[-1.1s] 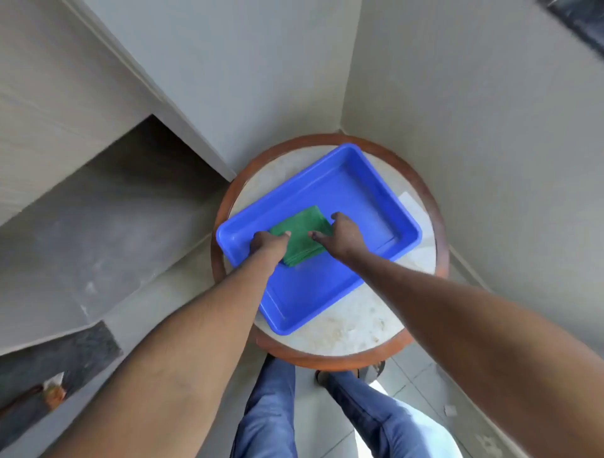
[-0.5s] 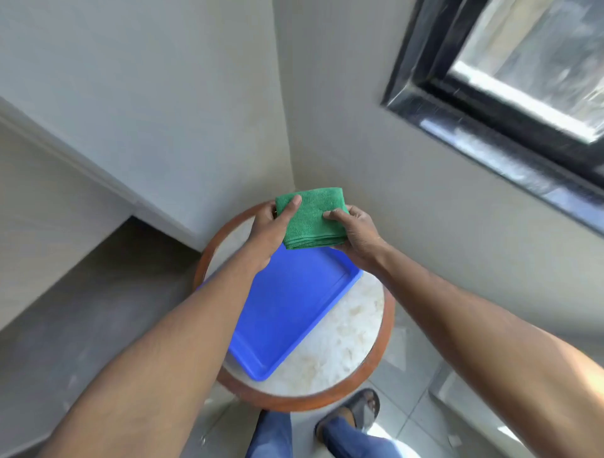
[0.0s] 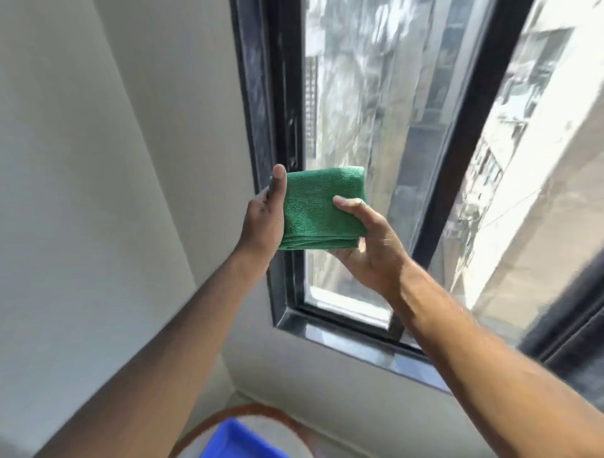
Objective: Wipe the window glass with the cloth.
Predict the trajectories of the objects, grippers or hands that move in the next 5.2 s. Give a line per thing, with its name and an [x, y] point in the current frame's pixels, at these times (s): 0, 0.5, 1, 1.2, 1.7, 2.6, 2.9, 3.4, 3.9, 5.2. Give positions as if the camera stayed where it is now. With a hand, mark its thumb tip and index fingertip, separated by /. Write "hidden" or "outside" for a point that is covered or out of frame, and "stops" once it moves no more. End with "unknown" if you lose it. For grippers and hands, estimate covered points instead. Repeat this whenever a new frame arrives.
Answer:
green cloth: [322, 209] [451, 40] [365, 41] outside [381, 62] [399, 96] [467, 92] outside [581, 55] outside
left hand: [286, 157]/[315, 185] outside/[337, 21] [309, 42]/outside [304, 42]/outside [301, 37]/outside [312, 5]/outside outside outside outside outside
right hand: [337, 194]/[323, 186] [456, 21]/[456, 7] [352, 63]/[342, 10] outside [381, 115]/[354, 75] [391, 146]/[378, 103] [475, 107]/[482, 75] outside [537, 108]/[547, 52] [554, 93]/[601, 8]

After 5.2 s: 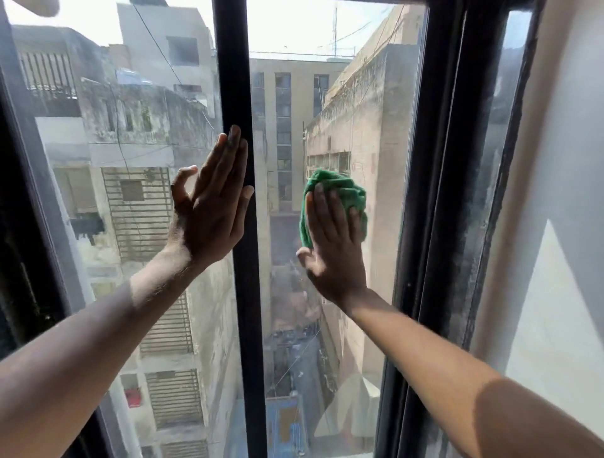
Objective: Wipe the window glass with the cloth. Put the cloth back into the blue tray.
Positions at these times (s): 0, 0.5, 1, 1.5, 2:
green cloth: [334, 205] [311, 285] [361, 140] [219, 270] outside
left hand: [235, 185]/[232, 141] [232, 186]/[232, 139] [241, 196]/[237, 154] [168, 229]/[184, 244] outside
right hand: [305, 260]/[304, 214] [317, 309]/[285, 296] [361, 171]/[355, 140] [256, 263]/[232, 257] outside

